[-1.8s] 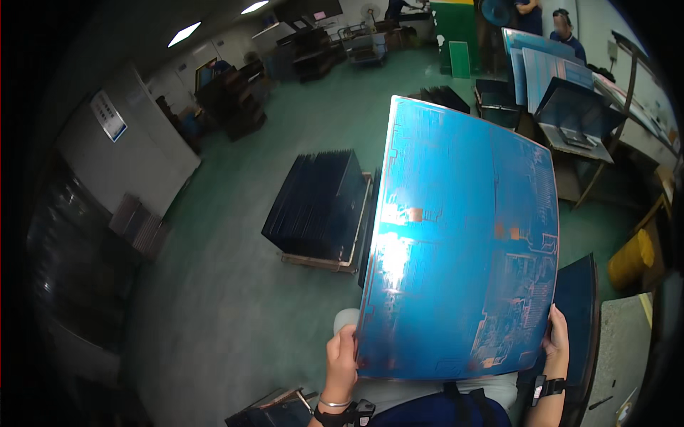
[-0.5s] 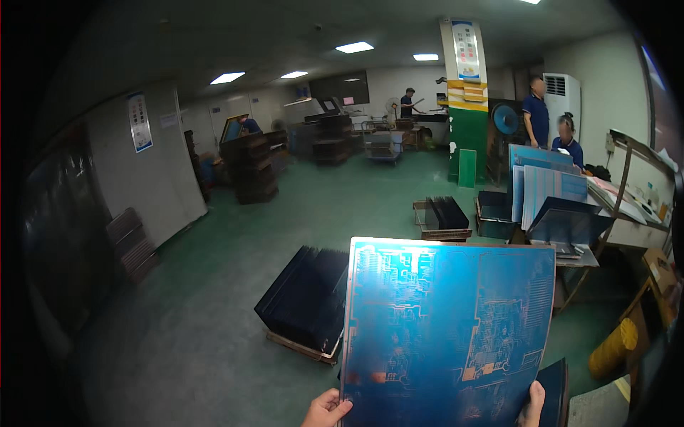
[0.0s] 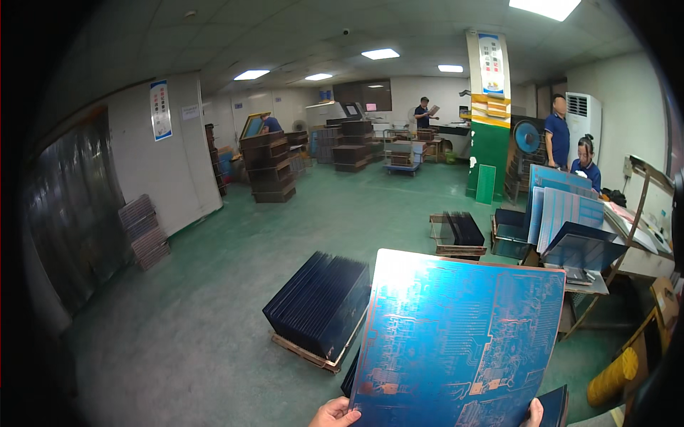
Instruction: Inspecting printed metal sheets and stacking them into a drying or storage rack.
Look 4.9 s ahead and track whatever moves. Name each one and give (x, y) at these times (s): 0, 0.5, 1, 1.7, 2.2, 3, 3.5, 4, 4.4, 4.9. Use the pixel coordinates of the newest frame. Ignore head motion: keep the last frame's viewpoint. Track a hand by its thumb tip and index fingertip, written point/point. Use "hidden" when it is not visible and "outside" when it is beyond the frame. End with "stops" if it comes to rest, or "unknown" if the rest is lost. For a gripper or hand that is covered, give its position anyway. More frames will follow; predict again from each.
blue printed circuit sheet with copper traces: (457, 347) (454, 341) (455, 341) (453, 343) (437, 347) (431, 343) (428, 341) (431, 342) (429, 348) (432, 357)
left hand: (363, 412)/(357, 412) (361, 405)/(353, 405) (364, 406)/(355, 407) (357, 405)/(353, 404) (339, 397)/(336, 393) (328, 396)/(328, 391) (323, 397)/(322, 394) (323, 399)/(321, 394) (323, 399)/(325, 391) (310, 371)/(319, 371)
right hand: (527, 376)/(520, 376) (527, 375)/(521, 374) (522, 374)/(517, 372) (528, 388)/(524, 383) (527, 398)/(523, 397) (526, 402)/(517, 406) (520, 404)/(512, 406) (521, 402)/(513, 406) (520, 401)/(511, 406) (516, 389)/(505, 386)

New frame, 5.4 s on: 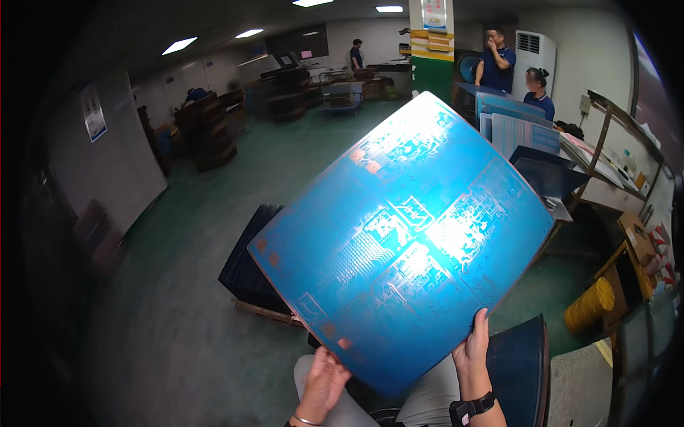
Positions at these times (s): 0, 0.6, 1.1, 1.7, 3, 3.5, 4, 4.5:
blue printed circuit sheet with copper traces: (404, 243) (400, 287) (396, 316) (401, 336) (395, 339) (404, 345) stops
left hand: (329, 354)/(327, 335) (306, 356)/(310, 342) (278, 357)/(286, 348) (254, 361)/(270, 359) (256, 373)/(272, 374) (270, 382)/(284, 383) (272, 385)/(284, 385) (273, 384)/(280, 387)
right hand: (486, 309)/(476, 295) (548, 322)/(542, 314) (540, 345)/(530, 341) (538, 370)/(522, 365) (516, 368)/(511, 371) (523, 362)/(516, 367) (525, 364)/(520, 367) (527, 365)/(523, 371)

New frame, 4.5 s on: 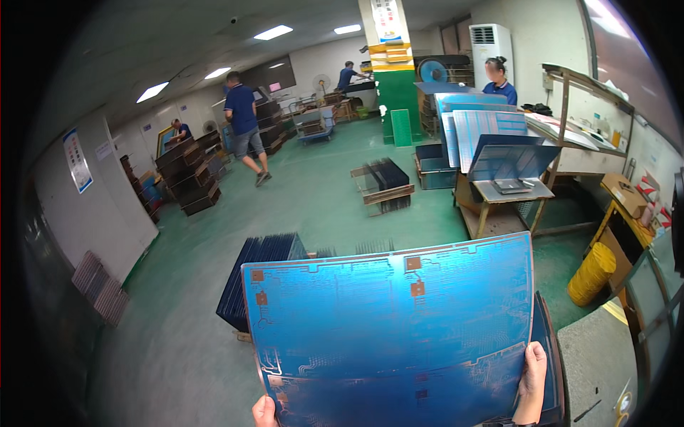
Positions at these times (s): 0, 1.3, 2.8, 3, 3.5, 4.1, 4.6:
blue printed circuit sheet with copper traces: (395, 347) (399, 344) (379, 281) (421, 241) (504, 144) (530, 127) (509, 114)
left hand: (272, 399)/(280, 402) (277, 399)/(291, 402) (276, 271)/(275, 284) (292, 225)/(290, 235) (377, 90)/(368, 107) (424, 67)/(419, 79) (419, 72)/(414, 80)
right hand: (529, 344)/(526, 351) (513, 352)/(511, 355) (471, 328)/(461, 333) (509, 342)/(501, 344) (568, 397)/(564, 398) (565, 391)/(560, 395) (549, 335)/(551, 336)

